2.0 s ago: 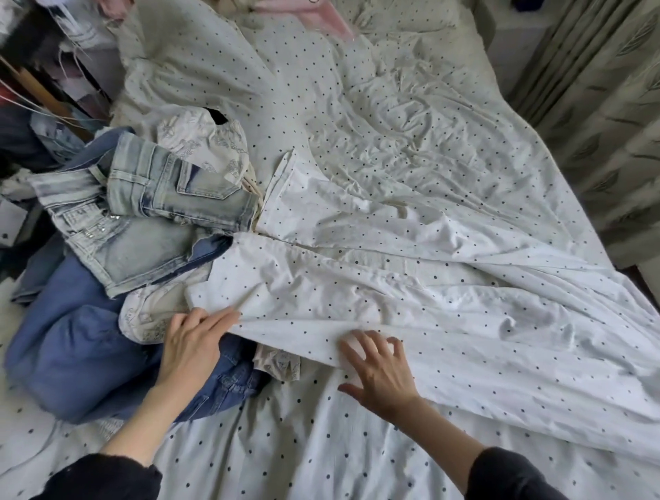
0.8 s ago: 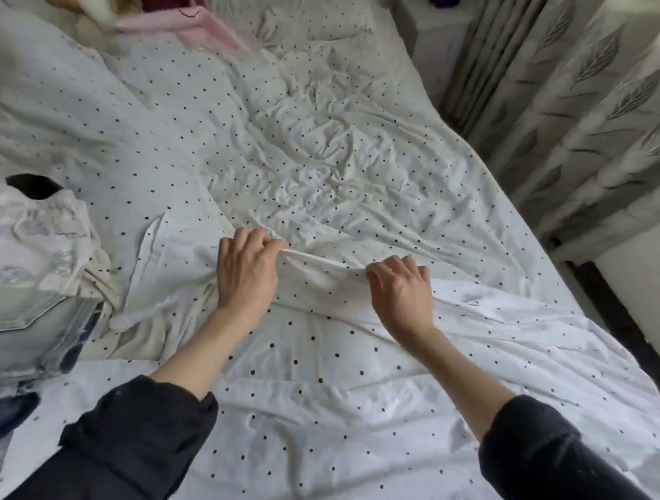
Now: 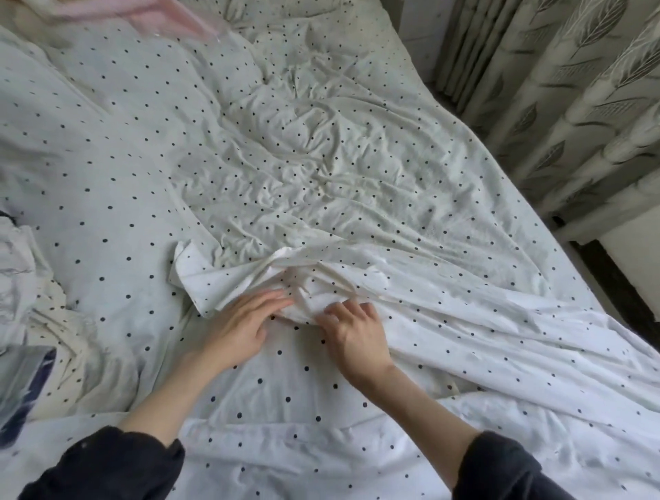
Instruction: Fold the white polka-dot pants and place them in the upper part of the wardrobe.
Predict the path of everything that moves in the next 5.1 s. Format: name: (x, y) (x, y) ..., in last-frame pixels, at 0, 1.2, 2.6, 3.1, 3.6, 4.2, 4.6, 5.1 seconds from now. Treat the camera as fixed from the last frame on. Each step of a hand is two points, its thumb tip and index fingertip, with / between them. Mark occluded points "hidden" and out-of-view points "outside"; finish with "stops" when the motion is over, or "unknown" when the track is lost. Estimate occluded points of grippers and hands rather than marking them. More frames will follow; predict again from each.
white polka-dot pants: (454, 376) (443, 422) (472, 484) outside outside (529, 427) (489, 417) (459, 385)
left hand: (253, 323)/(286, 300) (106, 366)/(141, 343) outside outside (638, 416)/(619, 415) (524, 341)/(522, 320) (389, 410)/(391, 370) outside/(304, 480)
right hand: (329, 335)/(324, 332) (351, 370)/(335, 362) outside outside outside (631, 439)/(592, 390) (534, 397)/(516, 366) (391, 455)/(361, 409)

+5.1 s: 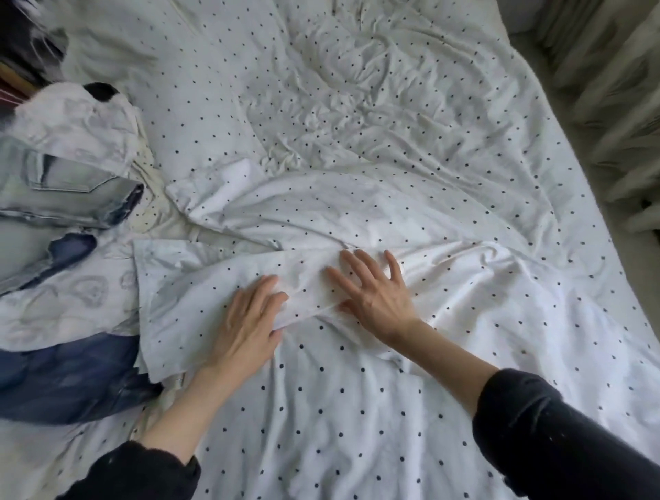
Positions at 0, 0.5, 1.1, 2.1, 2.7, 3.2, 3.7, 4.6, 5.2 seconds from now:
white polka-dot pants: (423, 273) (339, 259) (350, 244) (333, 221) (336, 223) (414, 244) (410, 255) (417, 270) (520, 336)
left hand: (274, 335)/(282, 300) (153, 191)/(171, 176) (238, 158)/(241, 132) (164, 180)/(162, 181) (185, 165)/(185, 147) (303, 244)/(320, 242) (246, 244)/(243, 213) (250, 202)/(261, 193) (377, 262)/(377, 245)
right hand: (355, 315)/(338, 273) (343, 197)/(344, 209) (357, 177)/(361, 170) (227, 195)/(241, 178) (225, 205)/(243, 202) (345, 202)/(343, 195) (314, 197)/(333, 201) (322, 244)/(327, 214) (455, 296)/(460, 271)

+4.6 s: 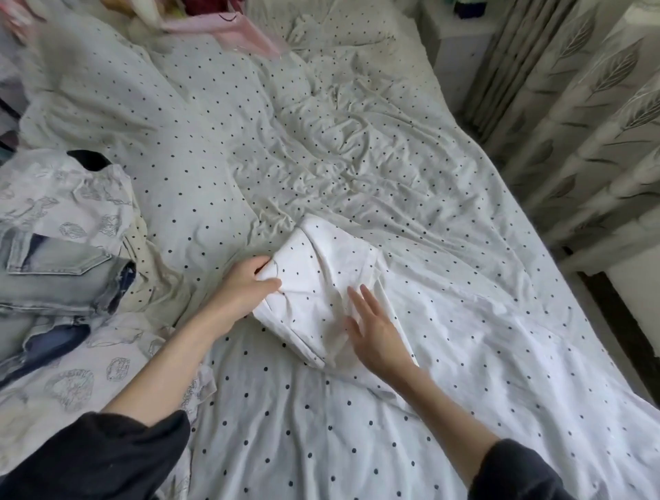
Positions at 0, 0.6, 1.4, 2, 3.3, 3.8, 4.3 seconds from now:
white polka-dot pants: (449, 340) (542, 395) (561, 400) (597, 440) (578, 413) (526, 400) (543, 392)
left hand: (278, 279)/(288, 270) (403, 331)/(397, 313) (432, 350)/(433, 326) (493, 375)/(479, 360) (623, 398)/(620, 364) (487, 375)/(490, 354) (490, 362)/(491, 356)
right hand: (347, 316)/(347, 284) (481, 361)/(477, 334) (520, 376)/(502, 365) (601, 444)/(593, 412) (638, 389)/(616, 408) (575, 409)/(570, 417) (594, 398)/(590, 399)

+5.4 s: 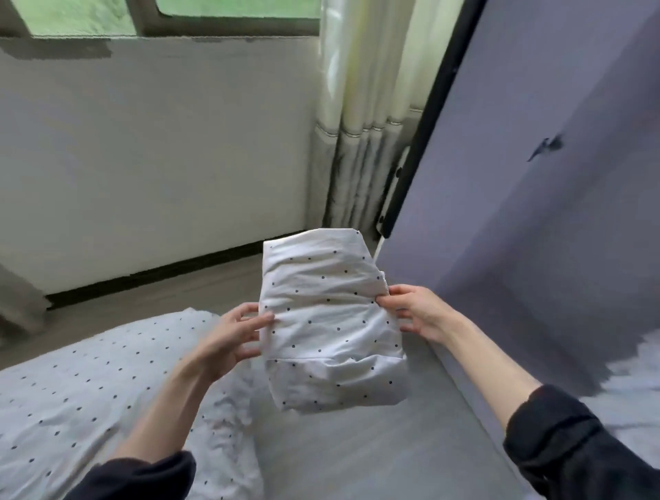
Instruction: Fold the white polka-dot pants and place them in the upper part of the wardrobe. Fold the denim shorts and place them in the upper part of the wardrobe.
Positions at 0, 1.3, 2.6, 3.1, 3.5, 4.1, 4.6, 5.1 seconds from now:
white polka-dot pants: (330, 322) outside outside outside outside outside hidden hidden
left hand: (280, 314)/(274, 309) outside outside outside outside outside (377, 88)/(387, 76) outside

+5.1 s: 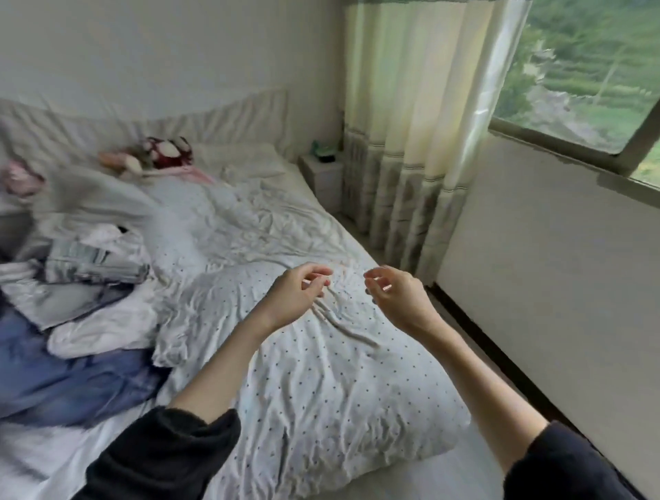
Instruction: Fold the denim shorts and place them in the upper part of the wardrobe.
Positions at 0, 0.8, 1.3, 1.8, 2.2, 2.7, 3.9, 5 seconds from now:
faded denim shorts: (74, 278) (74, 278) (63, 269) (59, 280) (82, 254) (231, 285) (287, 323) (290, 309)
left hand: (323, 276)/(333, 273) (137, 306)/(145, 303) (47, 301)/(32, 297) (21, 292)/(22, 296) (62, 257)/(63, 257) (193, 268)/(192, 262) (267, 329)/(262, 318) (272, 320)/(267, 325)
right hand: (366, 281)/(362, 280) (178, 272)/(176, 276) (114, 265)/(114, 266) (97, 271)/(89, 269) (126, 236)/(124, 237) (266, 258)/(263, 258) (306, 322)/(309, 327) (320, 317)/(324, 315)

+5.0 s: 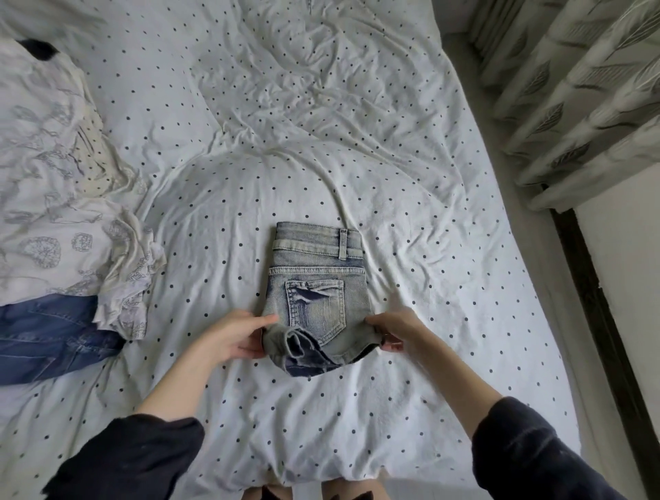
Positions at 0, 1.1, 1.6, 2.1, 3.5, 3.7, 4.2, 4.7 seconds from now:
faded denim shorts: (319, 299) (309, 258) (310, 273) outside hidden hidden hidden hidden
left hand: (280, 319)/(270, 325) (281, 257)/(274, 259) (267, 267)/(275, 269) (428, 435)/(429, 449) unknown
right hand: (367, 324)/(375, 327) (349, 251)/(361, 261) (363, 266)/(365, 267) outside unknown

